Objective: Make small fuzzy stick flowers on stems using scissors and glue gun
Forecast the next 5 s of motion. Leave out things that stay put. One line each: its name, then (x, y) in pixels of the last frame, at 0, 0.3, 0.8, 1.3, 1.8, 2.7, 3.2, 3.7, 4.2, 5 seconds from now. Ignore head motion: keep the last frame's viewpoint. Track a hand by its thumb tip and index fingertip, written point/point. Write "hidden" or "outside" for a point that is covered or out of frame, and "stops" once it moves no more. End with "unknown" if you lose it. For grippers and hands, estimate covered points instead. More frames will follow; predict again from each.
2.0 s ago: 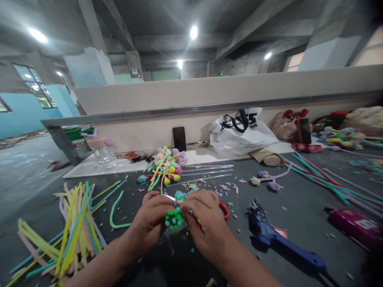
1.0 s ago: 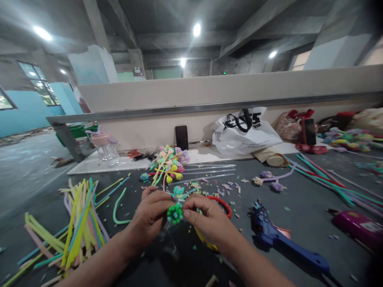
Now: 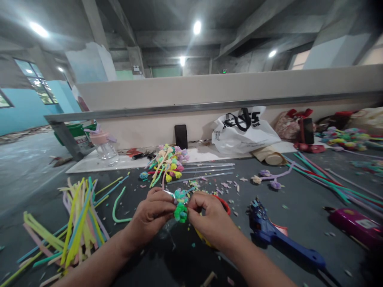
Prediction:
green, teal and lilac fuzzy flower sprig: (180, 212) (175, 207) (175, 206) (177, 208) (176, 204) (176, 207) (178, 209) (182, 219) (185, 222) (175, 202)
left hand: (174, 213)/(179, 216) (173, 207)/(178, 210) (176, 211)/(181, 212) (177, 212)/(184, 212) (174, 208)/(179, 209) (167, 208)/(176, 211) (168, 210)/(177, 214) (176, 219)/(185, 222) (178, 222)/(182, 231) (168, 204)/(174, 192)
right hand: (193, 211)/(193, 218) (191, 203)/(186, 203) (189, 207)/(183, 209) (189, 207)/(188, 217) (187, 210)/(183, 210) (191, 206)/(187, 208) (190, 208)/(187, 218) (191, 210)/(182, 212) (193, 213)/(187, 221) (178, 210)/(173, 195)

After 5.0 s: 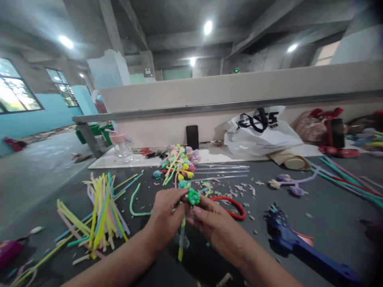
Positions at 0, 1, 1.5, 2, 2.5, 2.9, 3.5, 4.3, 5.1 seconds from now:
green, teal and lilac fuzzy flower sprig: (190, 201) (204, 204) (204, 201) (200, 200) (202, 199) (202, 203) (200, 206) (199, 211) (196, 223)
left hand: (182, 203)/(189, 191) (184, 197)/(188, 198) (189, 198)/(195, 199) (189, 204)/(191, 201) (188, 201)/(190, 200) (194, 209)/(195, 205) (191, 212)/(191, 213) (184, 218)/(190, 221) (191, 235)/(194, 243)
right hand: (194, 208)/(188, 193) (205, 198)/(200, 197) (204, 197)/(201, 195) (191, 214)/(194, 206) (194, 206)/(195, 208) (200, 214)/(198, 208) (197, 219)/(195, 218) (197, 223)/(199, 224) (198, 242)/(201, 239)

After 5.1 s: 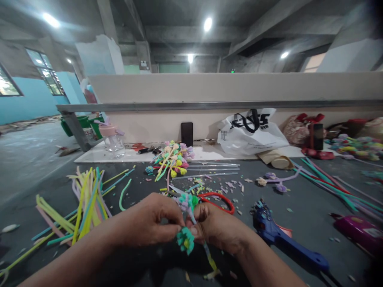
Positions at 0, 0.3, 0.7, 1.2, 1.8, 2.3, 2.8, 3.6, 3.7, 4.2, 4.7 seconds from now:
green, teal and lilac fuzzy flower sprig: (189, 218) (192, 207) (192, 204) (195, 201) (194, 200) (196, 199) (200, 194) (205, 190) (204, 190) (204, 191) (201, 193)
left hand: (183, 230)/(186, 237) (182, 215)/(186, 217) (179, 216)/(177, 221) (183, 213)/(179, 223) (181, 215)/(177, 224) (181, 216)/(183, 222) (188, 209)/(187, 219) (185, 203)/(183, 199) (185, 205)/(184, 203) (185, 206)/(184, 209) (186, 205)/(185, 209)
right hand: (190, 237)/(193, 234) (192, 221)/(193, 221) (188, 217)/(190, 219) (189, 211)/(192, 215) (190, 210)/(192, 213) (189, 209)/(193, 211) (193, 201)/(196, 202) (195, 194)/(196, 197) (194, 195)/(195, 197) (194, 199)/(195, 201) (189, 200)/(190, 201)

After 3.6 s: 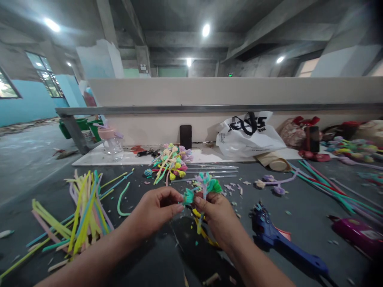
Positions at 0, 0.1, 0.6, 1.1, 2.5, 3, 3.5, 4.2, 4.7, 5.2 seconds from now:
green, teal and lilac fuzzy flower sprig: (203, 193) (202, 193) (202, 194) (199, 196) (195, 205) (195, 204) (197, 201) (197, 203) (199, 200) (200, 198)
left hand: (183, 206)/(181, 202) (183, 208)/(183, 207) (183, 210)/(182, 212) (184, 208)/(184, 212) (188, 225)/(198, 213) (189, 218)/(198, 220) (185, 214)/(192, 208) (188, 216)/(189, 221) (189, 213)/(192, 194) (185, 211)/(187, 190)
right hand: (193, 197)/(194, 200) (192, 199)/(193, 200) (192, 202)/(194, 204) (187, 204)/(188, 204) (191, 217)/(188, 209) (192, 214)/(189, 211) (188, 218)/(186, 209) (189, 216)/(190, 217) (192, 214)/(190, 207) (191, 211)/(193, 204)

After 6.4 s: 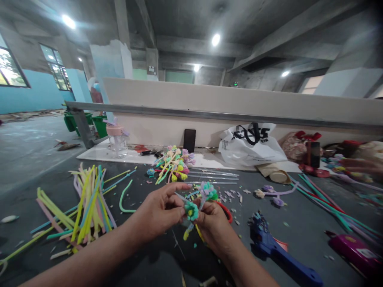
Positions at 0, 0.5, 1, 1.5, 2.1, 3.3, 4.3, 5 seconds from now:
green, teal and lilac fuzzy flower sprig: (200, 202) (201, 203) (199, 204) (198, 211) (207, 192) hidden (167, 149) (167, 149)
peach fuzzy flower sprig: hidden hidden hidden hidden hidden (170, 154) (185, 150) (183, 150)
left hand: (186, 214)/(190, 191) (191, 225)/(196, 202) (174, 220)/(186, 206) (190, 222)/(195, 205) (200, 224)/(193, 232) (167, 152)/(165, 150) (179, 163)/(174, 167) (170, 163)/(168, 167)
right hand: (193, 215)/(192, 208) (192, 214)/(189, 210) (186, 214)/(186, 205) (190, 215)/(184, 214) (200, 195)/(199, 195) (186, 205)/(180, 199) (190, 203)/(185, 198) (193, 201)/(187, 197)

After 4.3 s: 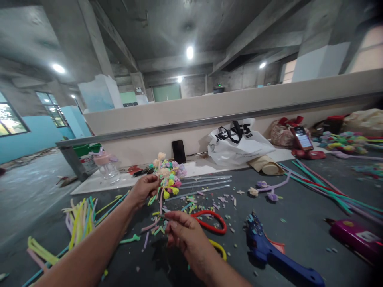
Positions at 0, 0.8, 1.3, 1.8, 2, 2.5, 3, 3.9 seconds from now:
peach fuzzy flower sprig: (161, 167) (152, 170) (157, 167) (152, 170) stops
mint green fuzzy flower sprig: hidden hidden (166, 173) (162, 173) (159, 172) (199, 186) (196, 205) (189, 203)
left hand: (163, 180)/(160, 184) (156, 180)/(155, 185) (156, 174)/(155, 172) (162, 186)/(160, 182) (160, 181)/(159, 180) (190, 204)/(189, 201) (188, 209)/(189, 203) (185, 208)/(191, 199)
right hand: (171, 222)/(168, 216) (173, 219)/(170, 214) (170, 224)/(166, 219) (169, 224)/(166, 221) (168, 224)/(165, 221) (196, 200)/(196, 194) (188, 207)/(187, 202) (185, 209)/(188, 218)

